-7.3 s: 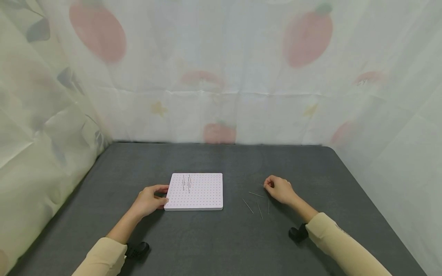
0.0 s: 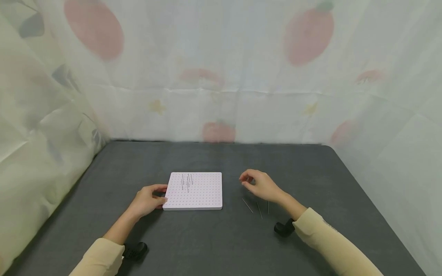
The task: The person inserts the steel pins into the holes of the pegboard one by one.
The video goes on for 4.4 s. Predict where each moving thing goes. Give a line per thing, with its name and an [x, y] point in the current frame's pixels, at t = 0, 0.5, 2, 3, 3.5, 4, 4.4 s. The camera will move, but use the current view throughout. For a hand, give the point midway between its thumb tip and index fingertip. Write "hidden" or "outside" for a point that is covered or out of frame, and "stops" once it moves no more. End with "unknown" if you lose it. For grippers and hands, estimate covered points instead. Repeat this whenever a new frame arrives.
thin steel pin: [251, 192] [251, 192] [255, 193] [256, 192] [251, 186] [238, 183] hidden
right hand: [237, 183] [247, 186] [251, 195] [252, 192] [245, 183] [233, 180] unknown

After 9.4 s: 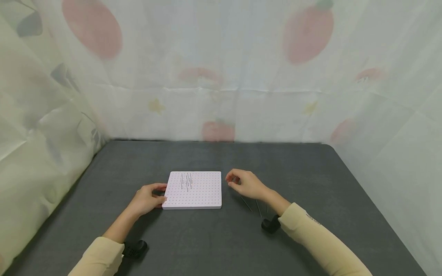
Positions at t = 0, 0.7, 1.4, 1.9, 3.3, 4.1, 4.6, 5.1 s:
thin steel pin: [268, 209] [268, 209] [268, 209] [268, 209] [266, 201] [267, 202] [267, 201] [262, 195]
right hand: [223, 183] [247, 187] [259, 196] [262, 203] [265, 203] [264, 204] [264, 202] [258, 194]

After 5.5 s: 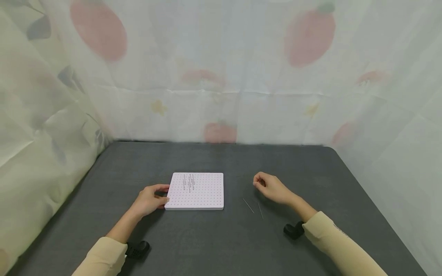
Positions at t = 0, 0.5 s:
thin steel pin: [254, 188] [239, 181]
right hand: [249, 185] [235, 177]

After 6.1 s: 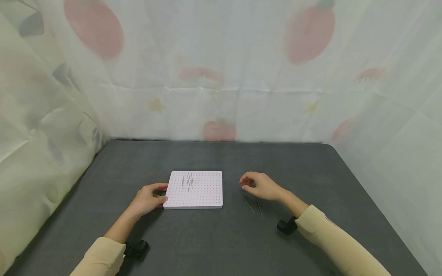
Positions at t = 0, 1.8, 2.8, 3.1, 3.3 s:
thin steel pin: [260, 210] [260, 205] stops

